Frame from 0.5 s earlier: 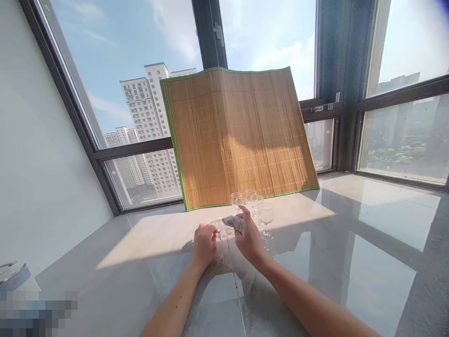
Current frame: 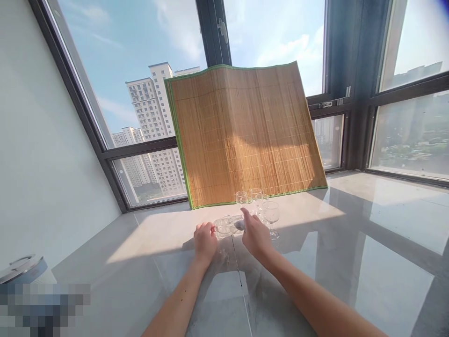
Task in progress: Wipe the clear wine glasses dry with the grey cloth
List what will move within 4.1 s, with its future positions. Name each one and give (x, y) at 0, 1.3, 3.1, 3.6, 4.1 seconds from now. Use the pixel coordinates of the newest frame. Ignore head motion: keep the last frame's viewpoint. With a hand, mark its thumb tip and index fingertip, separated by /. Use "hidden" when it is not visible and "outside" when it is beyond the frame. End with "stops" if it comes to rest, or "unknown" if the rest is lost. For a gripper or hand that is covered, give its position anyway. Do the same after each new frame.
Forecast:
grey cloth: (239, 225) (231, 229) (214, 244) (186, 246) (189, 239)
left hand: (210, 233)/(216, 232) (220, 236)/(223, 236) unknown
right hand: (252, 234)/(241, 211) (237, 235)/(232, 216) (220, 258)/(212, 231) (194, 259)/(184, 235) (196, 251)/(190, 229)

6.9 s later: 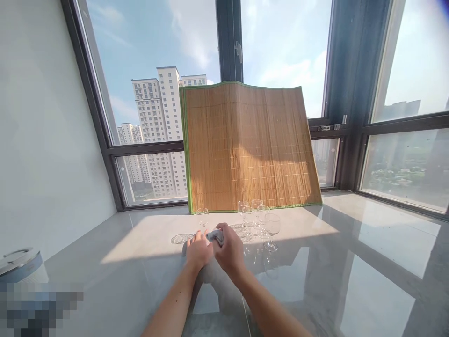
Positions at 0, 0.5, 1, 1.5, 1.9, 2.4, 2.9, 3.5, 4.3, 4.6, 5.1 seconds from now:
grey cloth: (216, 237) (235, 244) (236, 256) (229, 249) (222, 249) (222, 247) (237, 247) (264, 248) (247, 256) (238, 261) (238, 262)
clear wine glass: (248, 222) (248, 222) (248, 222) (232, 218) (218, 221) (213, 222) (207, 220) stops
clear wine glass: (272, 227) (272, 227) (272, 227) (272, 227) (272, 227) (272, 227) (272, 227) (272, 227) (253, 232) (235, 236) (224, 233)
right hand: (219, 242)/(216, 231) (240, 244)/(241, 235) (238, 244)/(240, 240) (233, 245)/(232, 242) (225, 249)/(223, 249) (224, 251)/(220, 241) (239, 255)/(239, 246) (267, 254)/(266, 245) (257, 258)/(249, 253) (249, 263)/(239, 258) (241, 261)/(231, 259)

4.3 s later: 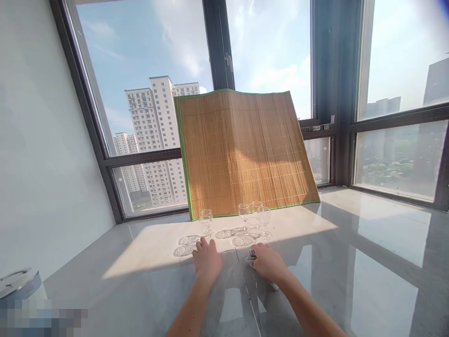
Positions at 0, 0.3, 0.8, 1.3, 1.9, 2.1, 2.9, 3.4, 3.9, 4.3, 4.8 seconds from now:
grey cloth: (252, 257) (243, 264) (243, 265) (245, 259) (253, 275) stops
clear wine glass: (255, 234) (238, 239) (227, 237) (209, 239) stops
clear wine glass: (264, 217) (264, 217) (264, 217) (264, 217) (264, 217) (264, 217) (241, 224) (240, 227) (238, 226) (231, 225) (231, 226)
left hand: (215, 251)/(214, 246) (225, 249)/(226, 256) (234, 266)/(235, 258) (219, 269)/(216, 255) (229, 260)/(229, 263) (230, 258)/(235, 256) (234, 261)/(243, 262) (237, 262)/(245, 249) (241, 259)/(246, 249) (238, 262)/(241, 247) (235, 261)/(238, 250)
right hand: (262, 259)/(253, 255) (254, 265)/(244, 262) (246, 264)/(236, 263) (250, 256)/(241, 248) (262, 239)/(265, 231) (259, 241)/(261, 232) (251, 242)/(244, 241) (247, 247)/(240, 246) (244, 256)/(235, 240) (235, 253)/(227, 243) (235, 234)/(239, 222)

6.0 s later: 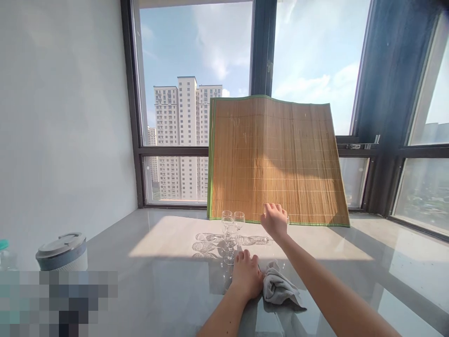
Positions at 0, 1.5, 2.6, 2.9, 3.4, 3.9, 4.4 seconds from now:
grey cloth: (281, 288) (281, 288) (281, 288) (281, 288) (281, 288) (281, 288) (298, 311)
clear wine glass: (268, 220) (242, 228) stops
clear wine glass: (283, 222) (283, 222) (267, 227) (247, 233) (243, 233) stops
left hand: (257, 270)/(257, 263) (267, 284)/(272, 283) (275, 292)/(280, 297) (274, 293)/(284, 296) (272, 291)/(278, 294) (261, 258)/(262, 271) (249, 258)/(248, 268)
right hand: (265, 214)/(263, 207) (239, 227)/(243, 214) (263, 224)/(270, 211) (244, 234)/(253, 215) (238, 235)/(248, 215) (286, 293)/(284, 263) (293, 323)/(287, 275)

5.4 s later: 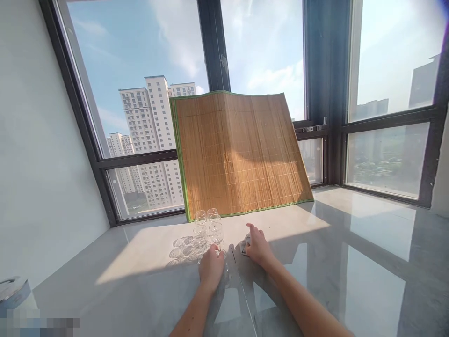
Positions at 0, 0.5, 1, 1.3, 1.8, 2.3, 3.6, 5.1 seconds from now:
grey cloth: (246, 245) (246, 246) (243, 246) (240, 244) (244, 236) (248, 232) (250, 231) (242, 242)
clear wine glass: (215, 233) (217, 234) (227, 235) (226, 234) (230, 231) (235, 233) (243, 237) (221, 233)
left hand: (221, 252)/(219, 250) (221, 252)/(221, 252) (227, 250)/(227, 257) (228, 249)/(228, 256) (229, 245)/(230, 253) (228, 248)/(232, 255) (232, 249)/(234, 255) (231, 242)/(232, 243)
right hand: (252, 247)/(246, 226) (250, 250)/(244, 229) (248, 250)/(243, 230) (236, 252)/(238, 231) (238, 241)/(240, 226) (242, 235)/(243, 222) (251, 228)/(251, 218) (246, 250)/(243, 227)

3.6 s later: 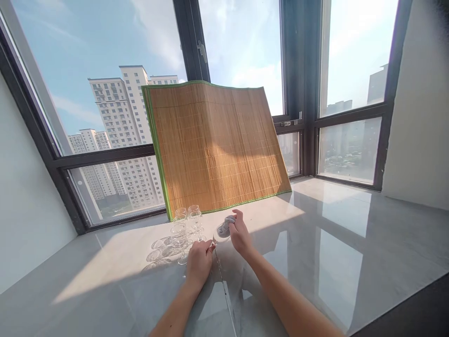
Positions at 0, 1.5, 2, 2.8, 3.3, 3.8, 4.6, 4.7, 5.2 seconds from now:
grey cloth: (226, 226) (220, 238) (221, 237) (219, 270) stops
clear wine glass: (222, 232) (198, 231) (191, 230) (209, 236) (235, 216) (240, 217) (238, 211) stops
left hand: (212, 246)/(214, 251) (210, 238)/(212, 240) (202, 235)/(203, 235) (216, 244)/(219, 238) (195, 237)/(182, 228) (185, 244)/(179, 240) (195, 247)/(195, 239) stops
right hand: (231, 222)/(231, 212) (227, 245)/(223, 222) (223, 240)/(219, 224) (209, 252)/(210, 217) (231, 220)/(243, 204) (236, 223)/(250, 212) (240, 222)/(246, 217) stops

